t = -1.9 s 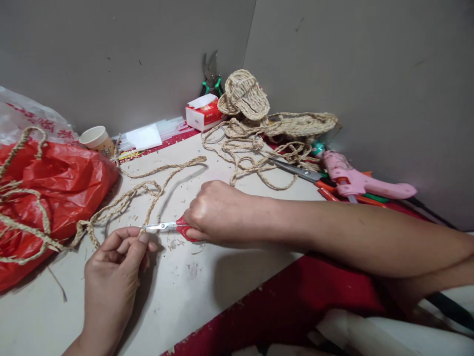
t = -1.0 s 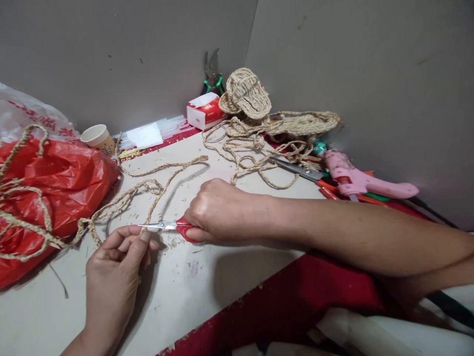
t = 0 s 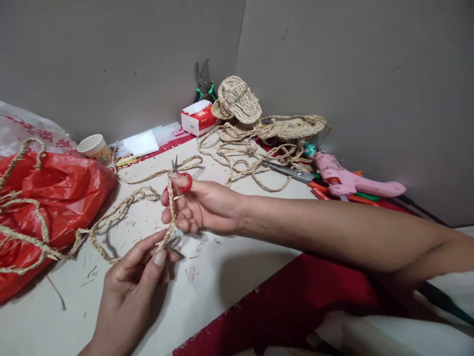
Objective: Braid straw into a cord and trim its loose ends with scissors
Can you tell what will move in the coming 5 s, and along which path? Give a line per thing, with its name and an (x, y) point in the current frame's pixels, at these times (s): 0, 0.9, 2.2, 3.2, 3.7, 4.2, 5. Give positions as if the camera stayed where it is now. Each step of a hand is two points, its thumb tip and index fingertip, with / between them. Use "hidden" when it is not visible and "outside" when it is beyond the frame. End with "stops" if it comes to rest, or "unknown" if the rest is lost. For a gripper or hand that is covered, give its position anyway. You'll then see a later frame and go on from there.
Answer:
small red-handled scissors: (179, 180) (169, 200) (169, 224) (168, 226) (168, 223) (168, 216) (174, 182)
long braided straw cord: (172, 216) (135, 215) (140, 215) (142, 216) (145, 215) (144, 216) (168, 224)
left hand: (166, 252)/(166, 237) (131, 235)/(133, 231) (138, 236)/(136, 226) (140, 238)/(136, 226) (143, 241)/(139, 226) (140, 239)/(135, 226) (166, 251)/(169, 246)
right hand: (169, 176)/(166, 201) (161, 220)/(183, 219) (179, 230)/(191, 226) (179, 236)/(192, 227) (179, 230)/(191, 226) (180, 223)/(193, 223) (159, 202)/(183, 206)

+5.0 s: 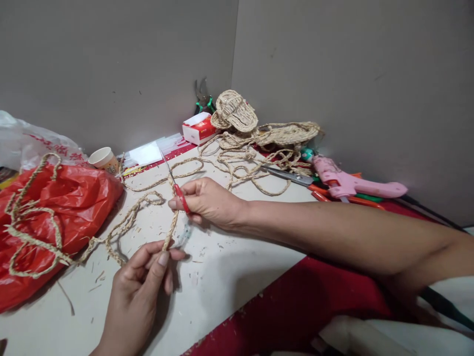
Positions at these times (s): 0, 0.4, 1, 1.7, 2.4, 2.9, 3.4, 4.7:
small red-handled scissors: (176, 188) (178, 183) (175, 191) (174, 201) (174, 227) stops
long braided straw cord: (172, 227) (171, 225) (177, 228) (158, 220) (150, 218) (152, 220) stops
left hand: (170, 254)/(174, 250) (167, 251)/(169, 250) (172, 256)/(173, 249) (152, 242)/(160, 243) (148, 240)/(149, 238) (150, 241)/(151, 240) (149, 241)/(152, 236) (150, 241)/(154, 235)
right hand: (162, 207)/(186, 210) (163, 204)/(184, 205) (160, 215)/(185, 213) (166, 220)/(193, 217) (185, 233)/(196, 221) (185, 231)/(197, 222) (186, 228)/(199, 224) (189, 231)/(201, 226)

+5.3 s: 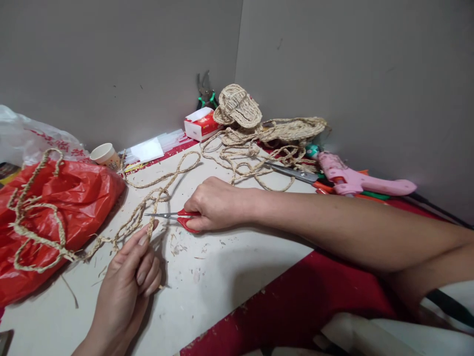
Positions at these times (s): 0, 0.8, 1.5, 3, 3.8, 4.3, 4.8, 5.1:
small red-handled scissors: (176, 217) (178, 205) (177, 225) (177, 226) (177, 227) (177, 232) stops
left hand: (150, 236)/(155, 229) (149, 236)/(154, 231) (151, 238)/(154, 238) (150, 239)/(154, 237) (155, 239)/(150, 233) (159, 241)/(151, 241) stops
right hand: (187, 222)/(199, 221) (189, 211)/(201, 212) (189, 232)/(197, 219) (189, 226)/(200, 222) (188, 233)/(198, 221) (188, 237)/(199, 224) stops

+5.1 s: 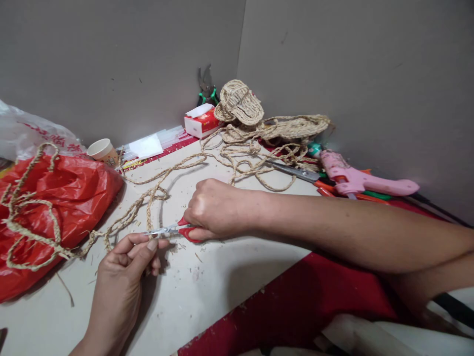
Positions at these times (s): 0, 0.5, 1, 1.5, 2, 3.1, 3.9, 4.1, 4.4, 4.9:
small red-handled scissors: (176, 229) (177, 230) (177, 230) (167, 198) (180, 167) (183, 164) (173, 205) (174, 218) (174, 224) (175, 227)
long braided straw cord: (149, 218) (152, 217) (153, 218) (166, 235) (192, 237) (198, 236) (143, 212) (140, 213) (148, 213) (150, 216)
left hand: (158, 242)/(149, 243) (161, 242)/(154, 243) (161, 242)/(154, 245) (172, 250)/(168, 242) (189, 262)/(186, 255) (194, 264)/(195, 270) (142, 230)/(149, 226) (141, 229)/(147, 229) (149, 232)/(148, 231) (150, 234)/(148, 232)
right hand: (187, 234)/(200, 223) (188, 236)/(200, 226) (189, 235)/(200, 228) (159, 221)/(168, 237) (171, 171)/(189, 202) (167, 166)/(184, 199) (183, 215)/(202, 212) (187, 224)/(201, 216) (186, 229)/(197, 216) (188, 233)/(199, 223)

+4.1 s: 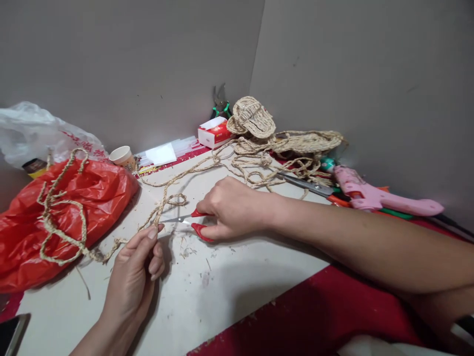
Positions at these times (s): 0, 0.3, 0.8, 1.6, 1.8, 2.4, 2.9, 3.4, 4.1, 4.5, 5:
long braided straw cord: (158, 215) (165, 215) (166, 218) (166, 218) (166, 218) (165, 218) (167, 218) (163, 218) stops
left hand: (158, 229)/(163, 230) (165, 233)/(163, 232) (166, 235)/(163, 233) (164, 233)/(163, 233) (165, 234)/(163, 234) (165, 233)/(163, 233) (168, 235)/(164, 235) (167, 234)/(160, 228) (160, 232)/(161, 230) stops
right hand: (201, 229)/(213, 221) (199, 233)/(209, 222) (200, 237)/(211, 229) (201, 236)/(211, 230) (200, 236)/(211, 229) (198, 231)/(210, 229) (196, 239)/(209, 229) (197, 229)/(209, 229) (198, 233)/(208, 224) (197, 232)/(210, 226) (194, 236)/(205, 224)

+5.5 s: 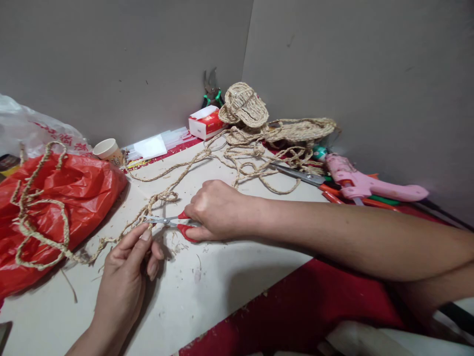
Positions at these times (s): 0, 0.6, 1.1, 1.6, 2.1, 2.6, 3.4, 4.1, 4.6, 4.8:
small red-handled scissors: (176, 222) (175, 221) (175, 216) (176, 211) (175, 204) (172, 207) (179, 189) (175, 223) stops
long braided straw cord: (150, 213) (147, 212) (148, 214) (151, 216) (151, 216) (169, 223) (175, 228) (150, 215) stops
left hand: (155, 232)/(152, 226) (150, 231)/(150, 225) (153, 233)/(150, 222) (154, 235)/(152, 222) (152, 233)/(153, 229) (170, 241)/(173, 236) (171, 247)/(173, 248) (151, 232)/(152, 231) (154, 234)/(151, 227) (156, 233)/(152, 226)
right hand: (185, 231)/(199, 220) (185, 228)/(197, 218) (185, 222)/(197, 219) (185, 220)/(198, 219) (184, 214)/(200, 216) (166, 229)/(197, 226) (165, 213)/(191, 210) (185, 231)/(195, 217) (185, 230)/(198, 218) (187, 230)/(198, 221)

